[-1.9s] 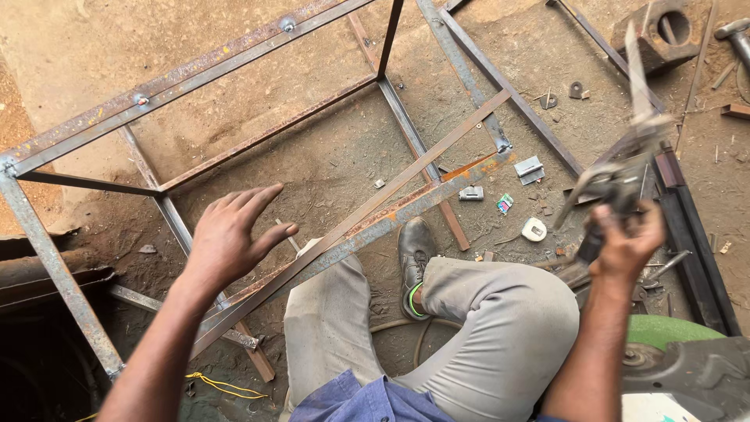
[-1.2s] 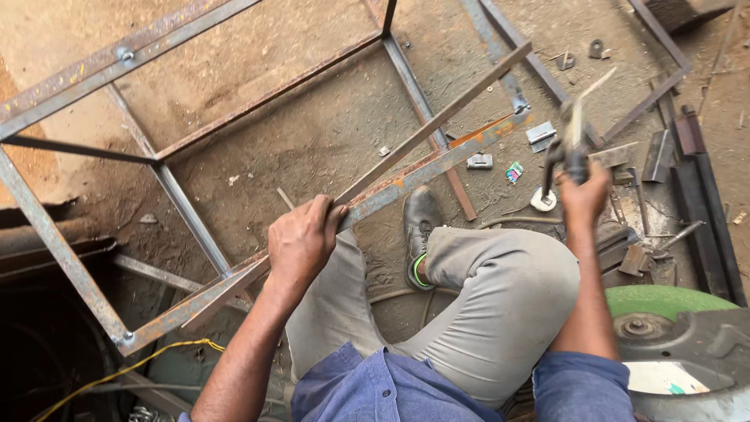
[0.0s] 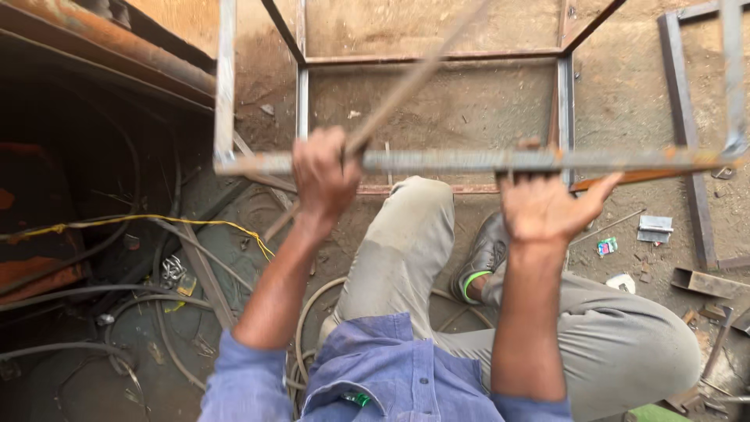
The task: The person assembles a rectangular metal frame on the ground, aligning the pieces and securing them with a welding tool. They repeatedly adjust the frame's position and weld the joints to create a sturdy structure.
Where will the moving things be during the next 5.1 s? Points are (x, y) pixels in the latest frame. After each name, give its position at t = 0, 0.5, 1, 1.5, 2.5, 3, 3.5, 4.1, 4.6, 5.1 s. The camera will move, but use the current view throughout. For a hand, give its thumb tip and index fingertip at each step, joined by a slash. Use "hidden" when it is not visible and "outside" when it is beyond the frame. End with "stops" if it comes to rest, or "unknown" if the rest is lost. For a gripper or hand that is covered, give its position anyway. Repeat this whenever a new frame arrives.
rusty angle-iron box frame: (457, 94) (457, 34) (420, 69) (434, 57) (427, 64) (440, 96) (432, 71) (422, 86) stops
long flat metal strip: (381, 115) outside outside outside (225, 29) hidden hidden (419, 30) (423, 130) (421, 133)
welding electrode holder: hidden (581, 257) (581, 257) (581, 257) (581, 257) (581, 257) (581, 257) (581, 257) (569, 294) (678, 320)
left hand: (368, 142)/(344, 158) outside outside outside outside outside outside (382, 39)/(362, 39) (414, 143)/(400, 128) (424, 142)/(406, 128)
right hand: (631, 174)/(554, 141) (478, 130)/(464, 104) (456, 139)/(469, 137) (468, 184)/(482, 166) (462, 182)/(464, 139) (484, 183)/(489, 176) (482, 180)/(486, 168) (579, 292)/(590, 302) (529, 296)/(559, 303) (617, 320)/(649, 326)

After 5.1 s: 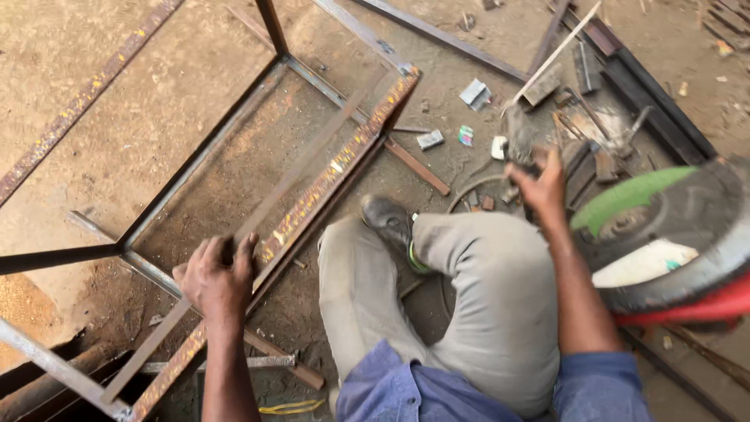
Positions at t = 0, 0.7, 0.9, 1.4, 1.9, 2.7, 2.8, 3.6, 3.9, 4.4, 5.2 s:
long flat metal strip: (244, 234) (243, 248) (243, 244) (431, 99) (569, 1) (431, 55) (362, 103) (278, 209) (291, 200) (299, 202) (271, 233)
welding electrode holder: (519, 147) (478, 169) (470, 181) stops
left hand: (253, 236)/(232, 241) (252, 240)/(239, 247) (250, 240)/(239, 247) (309, 211)/(260, 189) (324, 207)/(248, 177) (333, 208)/(250, 186) (331, 208)/(252, 192) (279, 232)/(248, 242) (289, 229)/(262, 247) (291, 226)/(270, 242) (264, 239)/(249, 262)
right hand: (508, 173)/(528, 153) (471, 151)/(485, 137) (385, 191)/(378, 179) (376, 141)/(360, 159) outside/(514, 31) (423, 41)/(384, 69) (371, 78)/(340, 103) (321, 171)/(328, 148) (334, 161)/(336, 143) (341, 160)/(343, 144) (314, 174)/(321, 166)

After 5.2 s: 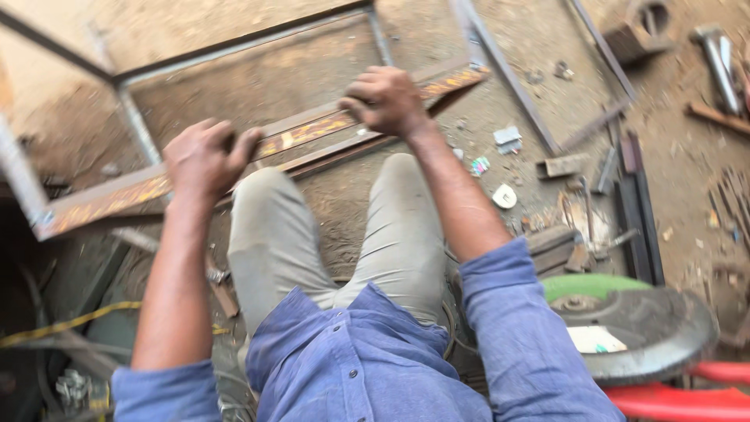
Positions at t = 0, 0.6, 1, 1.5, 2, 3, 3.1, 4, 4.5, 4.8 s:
welding electrode holder: (464, 208) (464, 208) (464, 208) (464, 208) (464, 208) (463, 207) (466, 206) (613, 216) (571, 213) (568, 210)
right hand: (341, 104)/(350, 101) (336, 103)/(357, 103) (336, 106)/(357, 103) (336, 105)/(356, 102) (473, 128)/(486, 116) (443, 225)/(464, 217) (450, 220)/(463, 219) (547, 260)/(619, 207) (512, 263)/(596, 206) (510, 258)/(595, 204)

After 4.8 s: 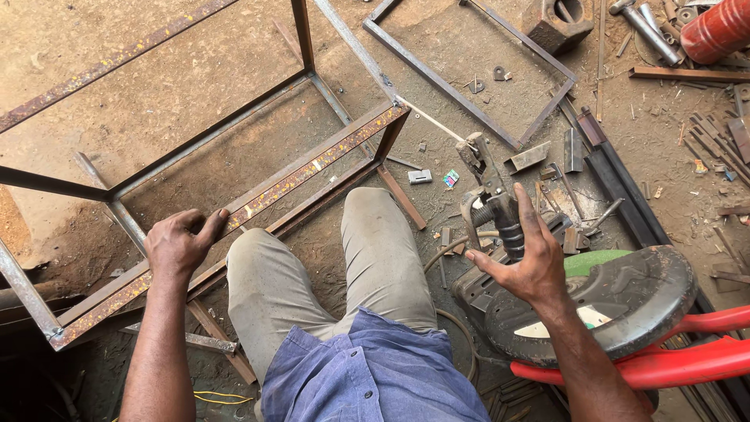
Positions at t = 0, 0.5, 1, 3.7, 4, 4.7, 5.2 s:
rusty angle-iron box frame: (211, 158) (211, 158) (211, 158) (211, 158) (211, 158) (211, 158) (171, 235)
long flat metal strip: (229, 209) (227, 209) (228, 209) (197, 324) (205, 326) (224, 361) (205, 376)
welding electrode holder: (492, 199) (496, 189) (497, 187) hidden hidden (262, 274) (212, 258)
left hand: (224, 213)/(204, 228) (224, 214)/(202, 230) (225, 213)/(205, 228) (225, 338)/(220, 349) (229, 336)/(224, 345) (239, 363)/(227, 366) (159, 315)/(158, 320)

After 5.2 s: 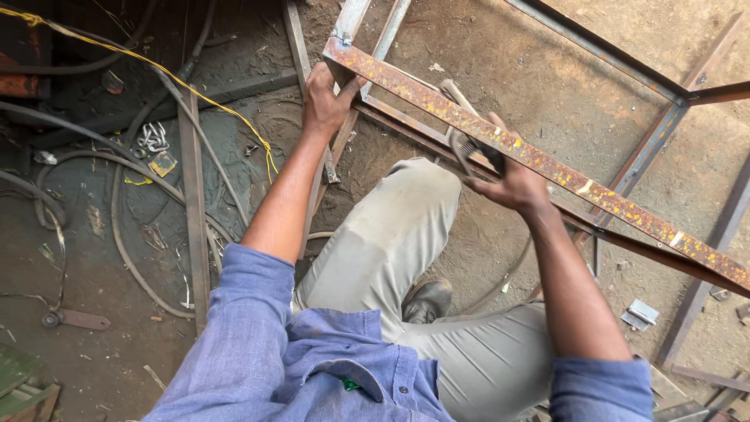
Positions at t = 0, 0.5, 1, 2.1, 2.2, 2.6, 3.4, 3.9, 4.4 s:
rusty angle-iron box frame: (545, 111) (554, 114) (559, 107) (549, 110) (546, 110) (551, 102) (571, 76) stops
long flat metal strip: (320, 158) (327, 145) (332, 127) (333, 131) (332, 135) (328, 129) (329, 131) (327, 123) (323, 113)
welding electrode holder: (475, 131) (460, 125) (461, 126) (475, 143) (459, 133) (460, 122) (456, 124) (453, 128) (465, 137)
left hand: (367, 78)/(355, 72) (361, 79)/(352, 72) (360, 84)/(348, 72) (354, 85)/(347, 81) (356, 84)/(347, 80) (359, 86)/(347, 80) (323, 106)/(308, 108) (321, 103)/(306, 107) (319, 148)/(309, 146)
right hand: (465, 182)/(494, 116) (460, 173)/(476, 105) (455, 172)/(473, 106) (470, 175)/(471, 111) (458, 176)/(469, 111) (455, 176)/(474, 110) (457, 173)/(471, 107) (451, 176)/(468, 113) (453, 171)/(465, 166)

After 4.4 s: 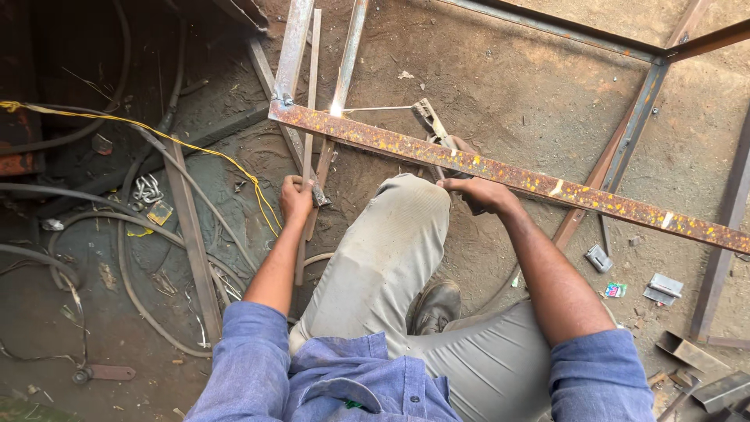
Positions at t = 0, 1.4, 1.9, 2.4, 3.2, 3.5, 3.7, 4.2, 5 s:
long flat metal strip: (308, 147) (553, 126) (541, 128) (547, 130) (544, 128) stops
welding electrode holder: (445, 147) (624, 390) outside outside outside outside outside stops
left hand: (310, 181)/(302, 181) (569, 146)/(566, 118) (571, 142)/(571, 121) (576, 144)/(580, 128) (575, 141)/(579, 127) (574, 140)/(574, 127) stops
right hand: (438, 184)/(453, 174) (571, 406)/(655, 397) outside outside outside outside outside outside outside

